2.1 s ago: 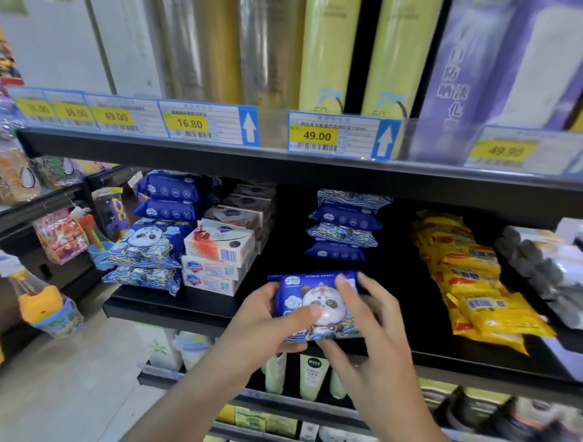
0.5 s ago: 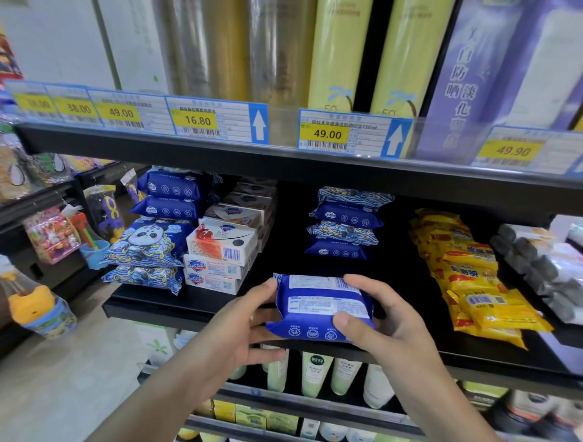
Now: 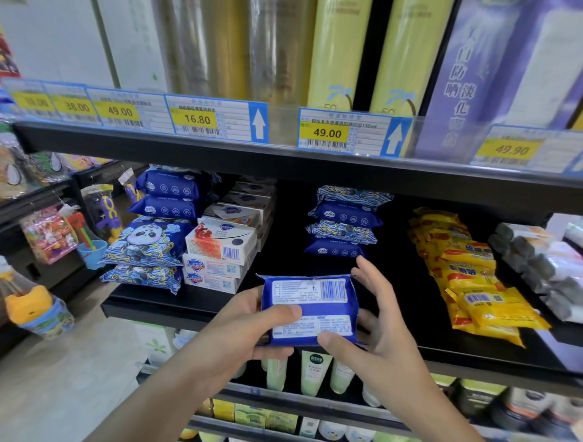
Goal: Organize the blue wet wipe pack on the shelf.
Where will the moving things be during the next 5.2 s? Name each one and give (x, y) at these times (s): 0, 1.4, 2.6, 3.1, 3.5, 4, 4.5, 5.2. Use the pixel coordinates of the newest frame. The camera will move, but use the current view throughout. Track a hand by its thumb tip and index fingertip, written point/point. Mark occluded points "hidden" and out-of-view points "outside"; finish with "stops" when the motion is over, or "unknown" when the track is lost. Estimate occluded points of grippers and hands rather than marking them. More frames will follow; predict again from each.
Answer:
blue panda wet wipe pack: (310, 310) (304, 321) (146, 215) (146, 219) stops
blue panda wet wipe pack: (353, 197) (353, 197) (353, 197) (353, 197) (353, 197) (353, 197) (349, 196) (331, 280)
left hand: (303, 306)/(301, 290) (306, 378)/(299, 275) (153, 232)/(168, 182) (153, 243)/(164, 188) (175, 261)/(186, 213) (315, 312)/(317, 288) (314, 313)/(313, 292) (326, 279)/(319, 278)
right hand: (322, 343)/(358, 261) (316, 328)/(334, 278) (311, 316)/(324, 276) (312, 315)/(322, 277) (314, 312)/(324, 276) (362, 237)/(377, 209) (359, 199)/(377, 191) (347, 314)/(347, 275)

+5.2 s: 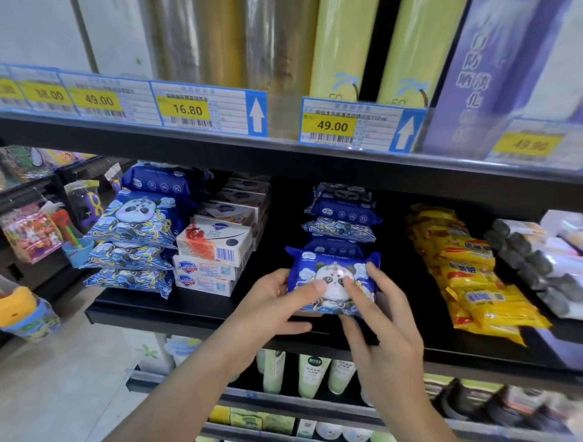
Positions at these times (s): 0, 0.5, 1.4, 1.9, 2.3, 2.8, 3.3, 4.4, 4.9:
blue panda wet wipe pack: (332, 283) (316, 295) (325, 314) (318, 314) (320, 314) (325, 295) (329, 313) (202, 263) (141, 194)
left hand: (327, 281)/(318, 280) (310, 309)/(300, 277) (303, 343)/(293, 270) (302, 288)/(306, 298) (315, 308)/(312, 292) (313, 315)/(308, 274) (310, 330)/(320, 294) (191, 306)/(202, 226) (132, 209)/(140, 166)
right hand: (348, 317)/(349, 277) (372, 300)/(381, 273) (352, 309)/(339, 293) (335, 329)/(346, 284) (331, 341)/(361, 269) (384, 275)/(344, 294) (347, 290)/(327, 293) (339, 295)/(354, 252) (336, 293)/(347, 260)

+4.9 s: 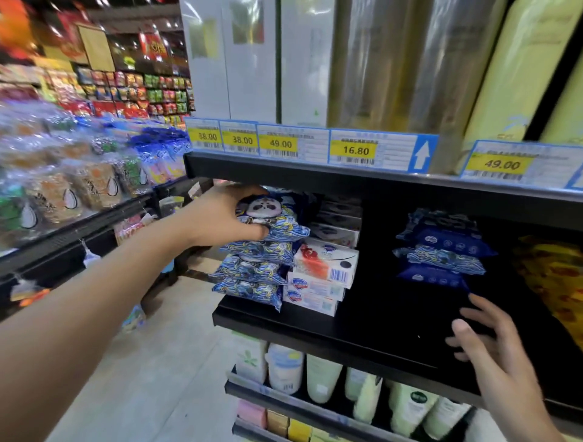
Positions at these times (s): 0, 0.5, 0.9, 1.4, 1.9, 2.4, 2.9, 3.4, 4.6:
blue panda wet wipe pack: (446, 238) (446, 238) (446, 238) (446, 238) (446, 238) (446, 238) (446, 237) (463, 288) (448, 325)
left hand: (264, 229)/(268, 192) (264, 215)/(274, 192) (264, 226)/(269, 188) (258, 228)/(263, 189) (315, 283)/(328, 241) (411, 343)/(416, 316) (409, 344)/(408, 324) (426, 328)/(403, 291) (425, 331)/(420, 298)
right hand: (464, 327)/(474, 293) (456, 326)/(473, 296) (460, 331)/(475, 298) (454, 334)/(469, 299) (458, 329)/(475, 293) (467, 260)/(488, 228) (458, 249)/(465, 224) (473, 315)/(481, 275) (499, 297)/(447, 313)

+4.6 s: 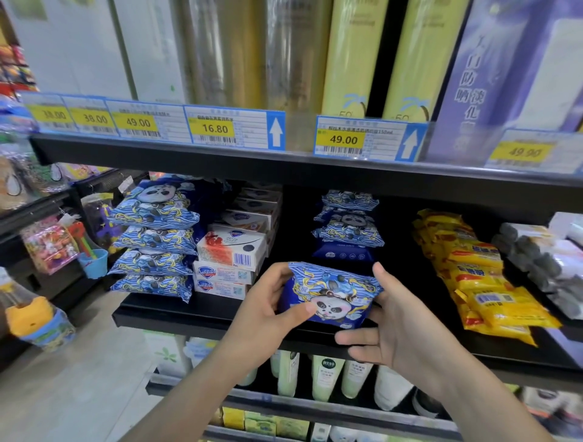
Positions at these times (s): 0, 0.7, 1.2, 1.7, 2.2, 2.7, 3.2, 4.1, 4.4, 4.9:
blue panda wet wipe pack: (330, 294) (334, 297) (318, 300) (326, 303) (333, 296) (343, 307) (341, 298) (367, 291) (413, 274) (424, 279)
left hand: (315, 303)/(310, 272) (311, 305)/(298, 267) (302, 269)/(312, 287) (313, 295)/(311, 284) (317, 315)/(313, 280) (318, 324)/(322, 287) (300, 271)/(304, 272) (345, 288)/(335, 272) (320, 305)/(320, 285) (314, 307)/(313, 294)
right hand: (367, 263)/(338, 284) (358, 287)/(344, 280) (338, 311)/(347, 264) (334, 329)/(364, 257) (384, 269)/(352, 290) (354, 299)/(341, 279) (356, 309)/(359, 264) (364, 324)/(346, 261) (401, 301)/(387, 249) (378, 260)/(382, 224)

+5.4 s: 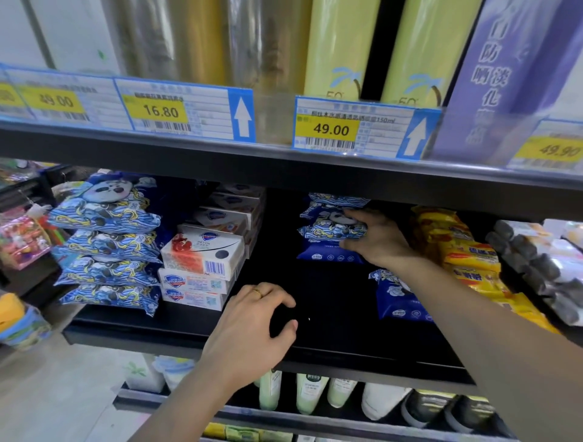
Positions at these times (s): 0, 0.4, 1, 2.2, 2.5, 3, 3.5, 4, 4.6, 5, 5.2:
blue panda wet wipe pack: (333, 227) (327, 258) (305, 304) (323, 315) (313, 323) (311, 330) (313, 328) (318, 331) (317, 358) (319, 351) (320, 349)
left hand: (296, 320)/(296, 303) (287, 282)/(289, 277) (307, 304)/(300, 284) (278, 275)/(289, 265) (299, 280)/(306, 290) (304, 308)/(303, 296) (305, 315)/(295, 277) (308, 331)/(298, 273) (283, 287)/(291, 283) (307, 312)/(292, 287) (304, 318)/(287, 277)
right hand: (340, 242)/(344, 209) (333, 286)/(335, 241) (320, 332)/(356, 261) (334, 307)/(339, 286) (327, 332)/(331, 292) (329, 337)/(351, 270) (364, 281)/(329, 298) (335, 292)/(317, 302) (341, 331)/(338, 296) (327, 362)/(335, 298) (324, 369)/(330, 299)

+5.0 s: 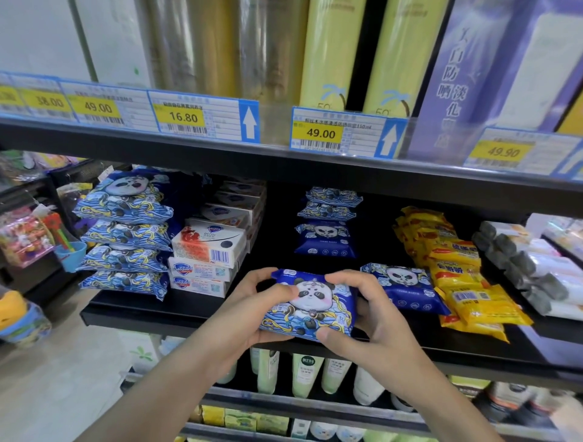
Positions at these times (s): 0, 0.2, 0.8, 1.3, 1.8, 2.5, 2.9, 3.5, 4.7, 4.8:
blue panda wet wipe pack: (309, 306) (309, 304) (389, 257) (403, 258) stops
blue panda wet wipe pack: (324, 240) (324, 240) (324, 240) (324, 240) (322, 236) (306, 239) (291, 278) (305, 285) (314, 293) (312, 294)
left hand: (302, 294)/(289, 274) (299, 298)/(284, 265) (299, 303)/(294, 280) (294, 303)/(292, 287) (288, 307)/(290, 294) (284, 274)/(280, 256) (291, 276)/(285, 269) (300, 292)/(292, 264) (285, 262)/(294, 279) (291, 263)/(302, 283)
right hand: (318, 334)/(326, 280) (316, 340)/(322, 281) (388, 291)/(375, 240) (390, 279)/(385, 230) (321, 251)/(322, 218) (310, 262)/(309, 222) (297, 311)/(298, 254) (354, 257)/(342, 269) (329, 310)/(333, 272) (326, 316)/(334, 267)

